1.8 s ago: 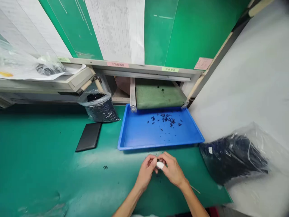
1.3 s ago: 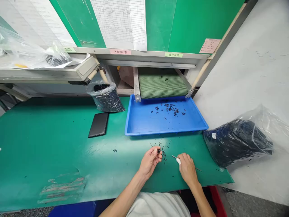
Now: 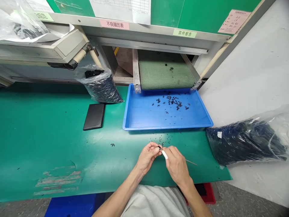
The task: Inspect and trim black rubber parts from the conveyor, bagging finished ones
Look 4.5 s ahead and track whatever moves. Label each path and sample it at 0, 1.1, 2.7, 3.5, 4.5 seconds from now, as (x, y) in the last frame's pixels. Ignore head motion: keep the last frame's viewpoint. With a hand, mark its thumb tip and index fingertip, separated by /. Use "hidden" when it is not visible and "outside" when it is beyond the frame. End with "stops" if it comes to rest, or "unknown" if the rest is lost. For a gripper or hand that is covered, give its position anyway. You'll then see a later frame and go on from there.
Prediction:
thin metal trimming tool: (180, 157) (181, 149) (184, 151) (184, 151) (178, 159)
small black rubber part: (159, 148) (158, 143) hidden (169, 152) (163, 152)
left hand: (159, 148)/(157, 148) (157, 142)/(154, 142) unknown
right hand: (168, 154)/(161, 151) (178, 148)/(172, 144) (170, 93)/(166, 91) (180, 157)/(174, 148) (178, 160)/(167, 153)

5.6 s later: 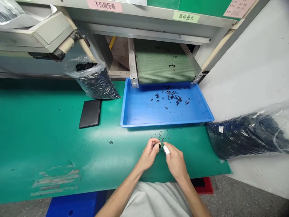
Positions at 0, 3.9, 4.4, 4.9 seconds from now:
left hand: (158, 144)/(159, 143) (178, 59)/(179, 61) (176, 67)/(176, 70) (176, 68)/(175, 72)

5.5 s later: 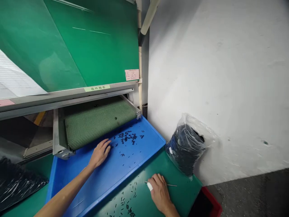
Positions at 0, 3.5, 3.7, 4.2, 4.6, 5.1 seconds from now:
thin metal trimming tool: (160, 184) hidden hidden hidden hidden (153, 212)
round black rubber part: hidden (96, 110) (97, 109) (97, 108) (103, 141) outside
left hand: (112, 146)/(113, 141) (108, 124)/(111, 121) (99, 113)/(102, 111) (103, 106)/(102, 106) (106, 137)/(109, 136) (111, 216)/(115, 210)

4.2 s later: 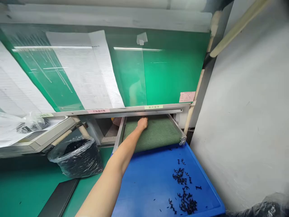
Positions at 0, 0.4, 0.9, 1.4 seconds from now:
round black rubber part: (146, 121) (147, 165) outside outside
left hand: (151, 120)/(150, 119) (150, 159)/(151, 157) outside outside

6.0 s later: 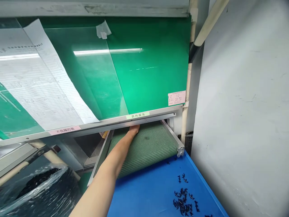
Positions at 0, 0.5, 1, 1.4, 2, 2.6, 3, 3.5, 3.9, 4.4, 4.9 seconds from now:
left hand: (141, 121)/(142, 121) (141, 144)/(142, 144) unknown

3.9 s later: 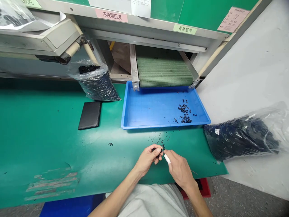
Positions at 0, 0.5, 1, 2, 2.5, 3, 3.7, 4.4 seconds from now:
thin metal trimming tool: (178, 162) (172, 158) (167, 155) (167, 156) (167, 154) (167, 152) (171, 158) hidden
handful of black rubber parts: (159, 151) (155, 151) (157, 151) (145, 149) (85, 61) (138, 128) (160, 153) (159, 151)
left hand: (161, 149)/(162, 150) (158, 148)/(158, 148) (157, 146)/(158, 147) (146, 146)/(146, 147) (84, 61)/(87, 60) (139, 123)/(138, 121) (160, 151)/(160, 150) (158, 148)/(159, 147)
right hand: (172, 159)/(163, 155) (163, 157)/(157, 156) (163, 153)/(160, 148) (162, 157)/(159, 152) unknown

